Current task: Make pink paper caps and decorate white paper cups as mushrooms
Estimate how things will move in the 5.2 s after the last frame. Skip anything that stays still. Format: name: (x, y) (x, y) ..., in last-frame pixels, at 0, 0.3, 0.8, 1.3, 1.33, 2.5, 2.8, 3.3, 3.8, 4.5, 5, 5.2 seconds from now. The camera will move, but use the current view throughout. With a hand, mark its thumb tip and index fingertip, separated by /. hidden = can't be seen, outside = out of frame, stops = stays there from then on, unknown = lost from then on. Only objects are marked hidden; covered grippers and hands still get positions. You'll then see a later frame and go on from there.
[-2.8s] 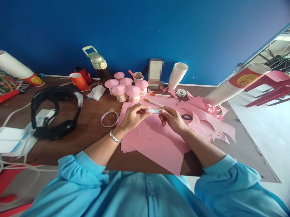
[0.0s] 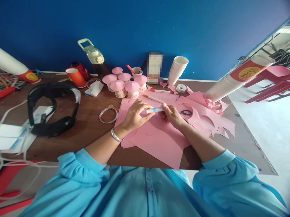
small white and blue glue tube: (156, 110) (161, 105) (159, 112) (153, 117) (153, 117) (157, 114) (160, 112) (153, 118) (158, 114) (155, 118) (163, 110) (155, 117)
left hand: (154, 112)/(152, 110) (154, 112)/(151, 100) (148, 132)/(148, 133) stops
right hand: (163, 103)/(163, 116) (163, 104)/(162, 103) (153, 114)/(157, 114) (149, 120)/(151, 119) (149, 120)/(151, 119) (153, 117)/(156, 116) (155, 114)/(157, 113) (149, 120)/(151, 120) (154, 116)/(156, 116) (151, 120)/(153, 120) (157, 112)/(158, 111) (151, 119)/(153, 119)

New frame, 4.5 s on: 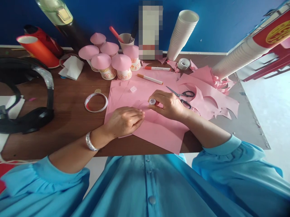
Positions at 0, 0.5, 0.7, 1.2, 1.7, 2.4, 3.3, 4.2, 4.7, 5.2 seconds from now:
small white and blue glue tube: (152, 102) (162, 92) (153, 102) (168, 81) (168, 88) (173, 81) (163, 83) (163, 83) (166, 78) (162, 81)
small translucent glue cap: (133, 89) (133, 89) (133, 89) (133, 89) (133, 89) hidden hidden hidden (130, 84) (145, 83)
left hand: (143, 118)/(144, 119) (144, 118)/(144, 119) (143, 117)/(144, 118) (142, 117)/(142, 118) (132, 98)/(134, 97) (160, 89)/(158, 84) (155, 88)/(150, 84) (155, 89)/(152, 83) (133, 92)/(132, 88) (147, 91)/(143, 87)
right hand: (148, 105)/(150, 104) (155, 95)/(157, 94) (148, 104)/(150, 104) (170, 78)/(168, 76) (165, 83)/(162, 87) (166, 80)/(159, 91) (163, 86)/(159, 85) (164, 85)/(159, 88) (167, 79)/(164, 83) (162, 84)/(160, 84)

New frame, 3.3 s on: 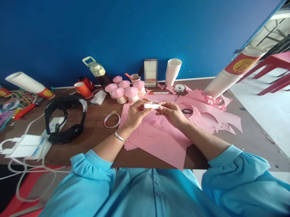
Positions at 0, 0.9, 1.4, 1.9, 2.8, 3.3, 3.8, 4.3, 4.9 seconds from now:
small white and blue glue tube: (153, 106) (153, 106) (157, 102) (155, 105) (155, 105) (166, 101) (170, 97) stops
small translucent glue cap: hidden hidden (138, 106) (147, 105) (147, 105) (160, 99) (163, 95) stops
left hand: (154, 108)/(151, 106) (154, 109)/(152, 105) (140, 112)/(139, 108) (150, 110)/(147, 108) (149, 110)/(148, 102) (150, 129)/(152, 117) (149, 127)/(146, 123) (145, 129)/(147, 120) (146, 132)/(147, 123)
right hand: (159, 107)/(158, 106) (160, 106)/(158, 108) (163, 102)/(162, 104) (160, 105)/(159, 105) (160, 105)/(159, 104) (169, 102)/(166, 100) (159, 112)/(158, 111) (157, 129)/(158, 120) (158, 130)/(159, 123)

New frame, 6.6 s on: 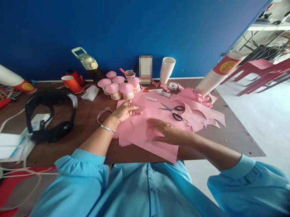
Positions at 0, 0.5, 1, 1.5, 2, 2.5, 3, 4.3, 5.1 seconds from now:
slit pink paper circle: (142, 105) (144, 104) (144, 111) (145, 114) (145, 115) (145, 116) (146, 115) (145, 117) (145, 118)
left hand: (139, 108)/(132, 105) (143, 110)/(141, 104) (142, 106)/(140, 109) (145, 112)/(142, 114) (145, 113)/(143, 116) (148, 113)/(145, 117) stops
right hand: (152, 138)/(147, 130) (150, 104)/(152, 106) (151, 110)/(153, 112) (146, 111)/(152, 115) (146, 112)/(152, 115) (147, 113)/(151, 113) (148, 113)/(149, 109) (146, 117)/(145, 109) (147, 118)/(144, 108)

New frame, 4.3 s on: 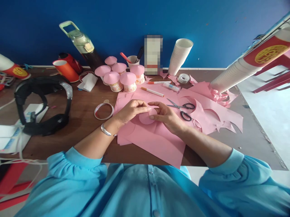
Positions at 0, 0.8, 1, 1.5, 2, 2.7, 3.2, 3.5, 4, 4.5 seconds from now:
slit pink paper circle: (148, 116) (148, 117) (147, 117) (147, 117) (148, 114) (150, 111) (151, 109) (151, 108) (151, 112) (149, 112)
left hand: (152, 109)/(148, 113) (152, 109)/(147, 114) (151, 109)/(146, 113) (151, 109)/(147, 113) (155, 109)/(144, 114) (154, 114)/(143, 112) (154, 115)/(150, 108) (154, 115)/(152, 112) (149, 111)/(147, 111) (149, 111)/(147, 112)
right hand: (149, 116)/(149, 105) (150, 118)/(147, 105) (150, 118)/(147, 105) (151, 116)/(148, 105) (151, 114)/(150, 103) (151, 112)/(152, 102) (154, 109)/(155, 101) (155, 109)/(156, 100) (153, 113)/(153, 102) (154, 109)/(152, 103)

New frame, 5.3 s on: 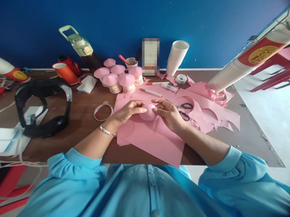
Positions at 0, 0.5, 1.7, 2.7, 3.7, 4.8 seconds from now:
right hand: (153, 109)/(152, 102) (153, 107)/(155, 113) (154, 107)/(157, 116) (154, 107)/(156, 113) (150, 116)/(151, 116) (154, 108)/(155, 113)

